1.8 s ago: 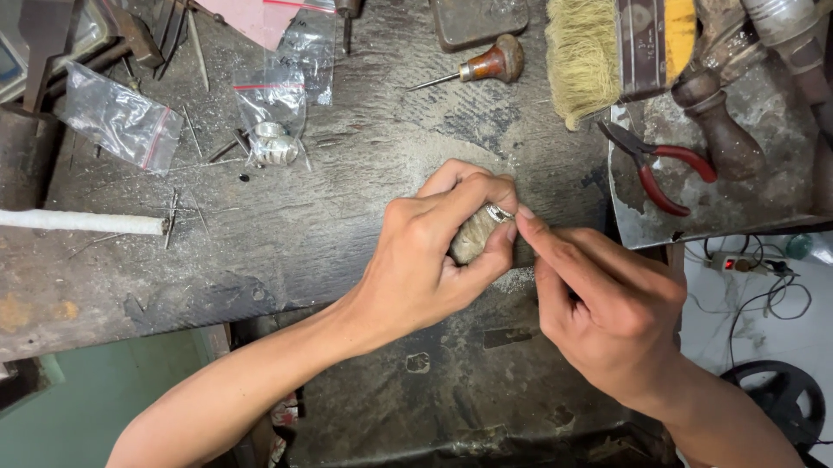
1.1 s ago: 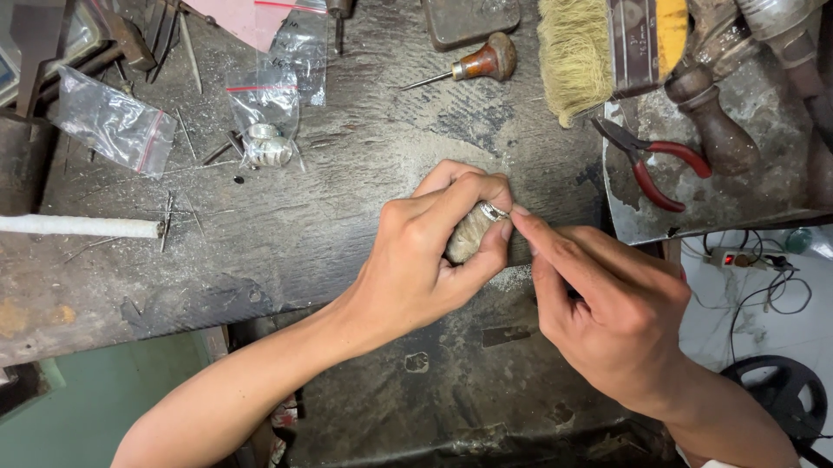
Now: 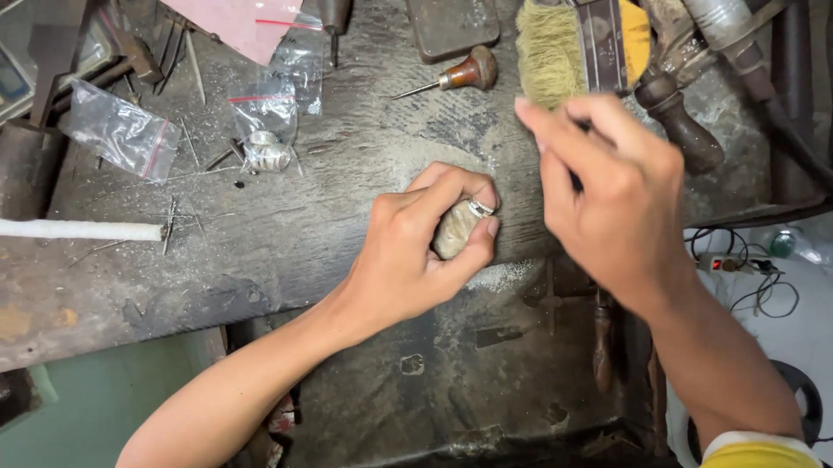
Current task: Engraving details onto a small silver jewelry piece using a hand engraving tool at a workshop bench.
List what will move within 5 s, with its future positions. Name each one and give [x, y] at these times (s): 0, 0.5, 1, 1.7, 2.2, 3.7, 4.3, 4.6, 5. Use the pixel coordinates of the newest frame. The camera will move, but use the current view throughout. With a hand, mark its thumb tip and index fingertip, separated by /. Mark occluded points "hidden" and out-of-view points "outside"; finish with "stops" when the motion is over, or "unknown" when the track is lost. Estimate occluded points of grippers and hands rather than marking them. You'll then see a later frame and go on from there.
small silver ring: [480, 208] [477, 208] [476, 208] [460, 182] [461, 184] [462, 185] [478, 205] stops
thin hand engraving tool: hidden hidden hidden [502, 171] [508, 170] [509, 167] [522, 182] [518, 211] [512, 214]
left hand: [486, 223]/[488, 209] [484, 221]/[485, 207] [482, 225]/[484, 205] [462, 192]/[463, 170] [463, 195]/[466, 173] [466, 195]/[468, 173] [472, 216]/[487, 198] [477, 216]/[490, 204] [483, 222]/[493, 204]
right hand: [551, 125]/[521, 104] [517, 26]/[489, 6] [529, 46]/[489, 22] [534, 186]/[507, 162] [536, 184]/[516, 164] [540, 183]/[519, 159] [552, 195]/[535, 179] [540, 217]/[530, 207] [535, 218]/[523, 206]

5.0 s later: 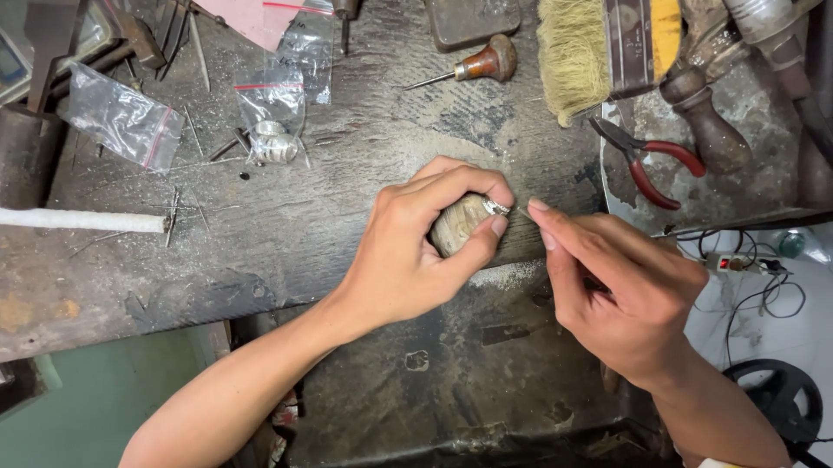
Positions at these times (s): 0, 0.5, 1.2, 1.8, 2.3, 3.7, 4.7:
thin hand engraving tool: [526, 213] [516, 217] [511, 212] [512, 212] [511, 213] [510, 214] [510, 12]
right hand: [550, 218]/[538, 206] [553, 218]/[524, 209] [553, 219]/[524, 208] [551, 218]/[521, 210] [549, 229]/[515, 213] [549, 230]/[514, 213] [554, 25]/outside

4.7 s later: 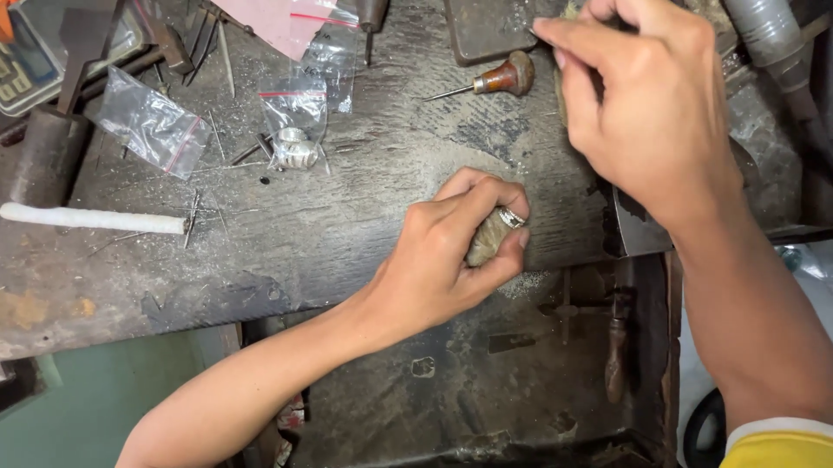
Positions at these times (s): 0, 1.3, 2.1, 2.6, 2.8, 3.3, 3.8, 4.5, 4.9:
thin hand engraving tool: [532, 31] [536, 176] [532, 173] [533, 173] [531, 172] [552, 214] [533, 228] stops
right hand: [575, 44]/[539, 20] [567, 194]/[544, 173] [562, 190]/[543, 166] [564, 188]/[543, 166] [564, 188]/[545, 166] [578, 232]/[566, 215] [565, 237]/[546, 221] stops

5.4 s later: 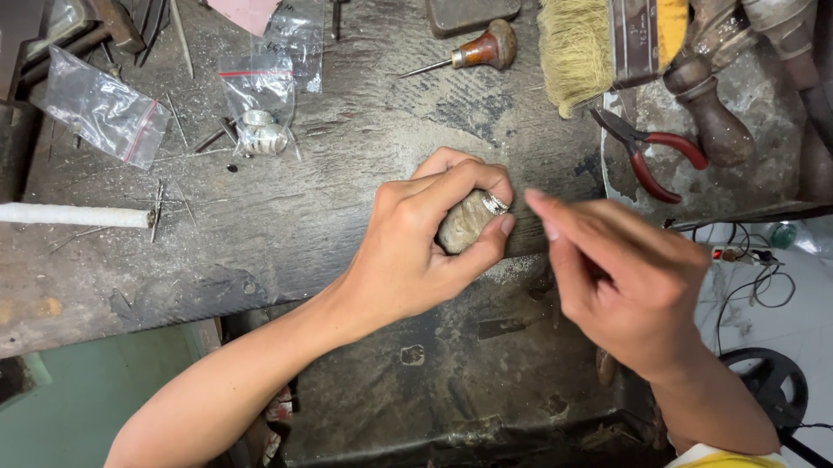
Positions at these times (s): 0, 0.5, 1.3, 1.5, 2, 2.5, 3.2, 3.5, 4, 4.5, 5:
small silver ring: [495, 204] [496, 203] [454, 158] [455, 160] [491, 197] [496, 202] stops
thin hand engraving tool: [528, 204] [518, 156] [556, 201] [554, 200] [561, 192] [516, 213] [511, 211] stops
left hand: [503, 219]/[506, 201] [505, 217]/[506, 198] [464, 172]/[461, 142] [464, 172]/[461, 145] [504, 215]/[505, 187] [502, 219]/[507, 200] [502, 218]/[505, 200] stops
right hand: [560, 216]/[540, 200] [549, 175]/[528, 147] [584, 220]/[564, 197] [581, 219]/[563, 196] [589, 202]/[570, 188] [554, 222]/[531, 206] [546, 218]/[525, 204] [546, 217]/[521, 205] [546, 217]/[521, 205] [539, 218]/[517, 206] [540, 221]/[516, 206]

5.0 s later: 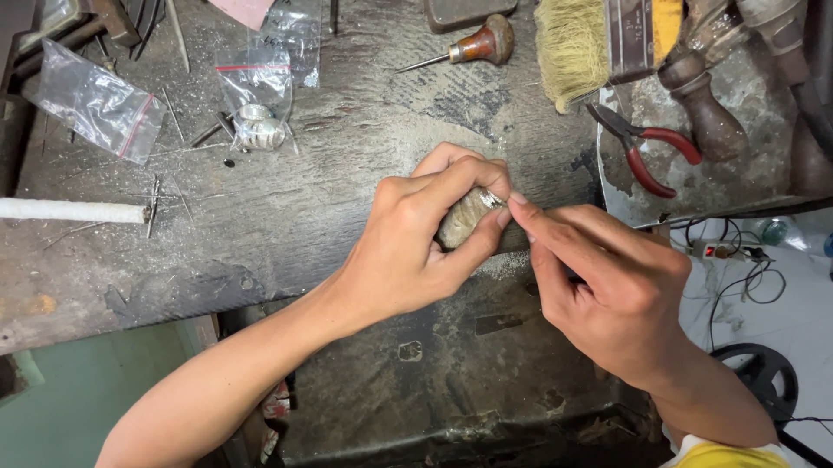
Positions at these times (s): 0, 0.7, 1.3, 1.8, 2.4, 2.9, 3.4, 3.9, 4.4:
small silver ring: [491, 199] [492, 200] [492, 202] [492, 200] [492, 201] [490, 192] [465, 166] stops
thin hand engraving tool: [506, 204] [508, 205] [507, 205] hidden hidden [513, 147] [502, 136] [517, 136] [519, 149]
left hand: [498, 213]/[502, 198] [498, 213]/[504, 198] [503, 214]/[504, 201] [504, 214]/[504, 201] [502, 215]/[502, 200] [492, 206]/[504, 183] [470, 176]/[470, 153] stops
right hand: [538, 214]/[514, 199] [545, 219]/[513, 201] [538, 231]/[515, 204] [579, 51]/[542, 33] [549, 8]/outside [548, 172]/[520, 143] [536, 151]/[508, 125] [556, 145]/[529, 134] [552, 166]/[529, 142]

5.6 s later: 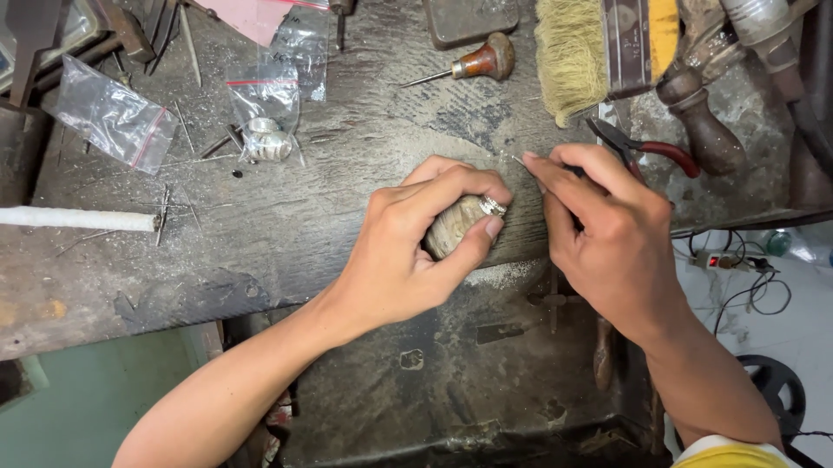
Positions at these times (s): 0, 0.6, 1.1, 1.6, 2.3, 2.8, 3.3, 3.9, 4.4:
thin hand engraving tool: [518, 160] [532, 188] [511, 216] stops
right hand: [552, 180]/[530, 159] [557, 203]/[548, 182] [546, 223]/[524, 211] [548, 223]/[520, 212] [543, 224]/[520, 213] [541, 229]/[516, 214] [546, 239]/[509, 216] stops

